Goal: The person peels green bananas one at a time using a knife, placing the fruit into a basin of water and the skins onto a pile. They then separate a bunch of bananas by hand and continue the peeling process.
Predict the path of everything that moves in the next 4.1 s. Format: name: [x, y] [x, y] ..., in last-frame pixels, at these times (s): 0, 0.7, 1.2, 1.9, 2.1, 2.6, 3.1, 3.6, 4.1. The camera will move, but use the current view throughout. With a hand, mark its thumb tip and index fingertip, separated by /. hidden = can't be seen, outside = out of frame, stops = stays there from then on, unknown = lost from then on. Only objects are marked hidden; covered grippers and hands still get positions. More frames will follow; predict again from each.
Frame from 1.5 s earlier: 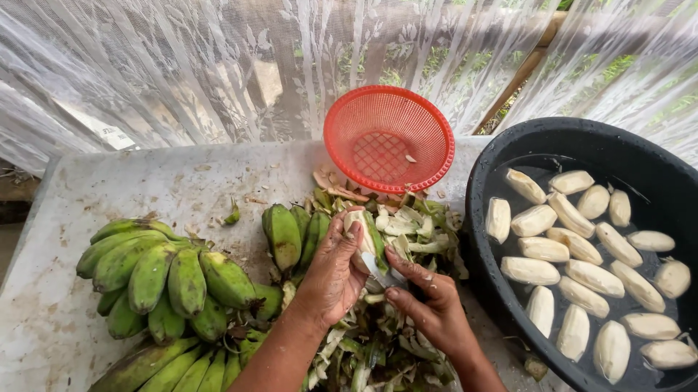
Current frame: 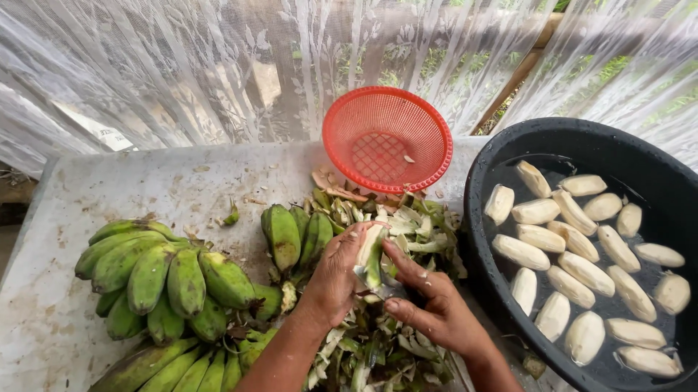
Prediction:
partly peeled green banana: [371, 253] [374, 258] [380, 268] [383, 258] [388, 263] [362, 245] [366, 245] [371, 256] [373, 258]
kitchen knife: [395, 291] [395, 264] [434, 284] [412, 289] [427, 277] [384, 298] [378, 293] [393, 285] [426, 277]
left hand: [355, 226]/[387, 230] [363, 227]/[387, 228] [373, 232]/[402, 232] [384, 238]/[391, 217] [377, 241]/[394, 224] [343, 217]/[374, 222] [346, 221]/[378, 224] [357, 226]/[384, 226] [364, 226]/[389, 229]
right hand: [395, 304]/[384, 250] [393, 290]/[386, 247] [447, 264]/[420, 266] [415, 275]/[400, 251] [433, 247]/[408, 251] [375, 312]/[391, 236] [377, 309]/[368, 263] [388, 297]/[397, 226] [424, 261]/[407, 227]

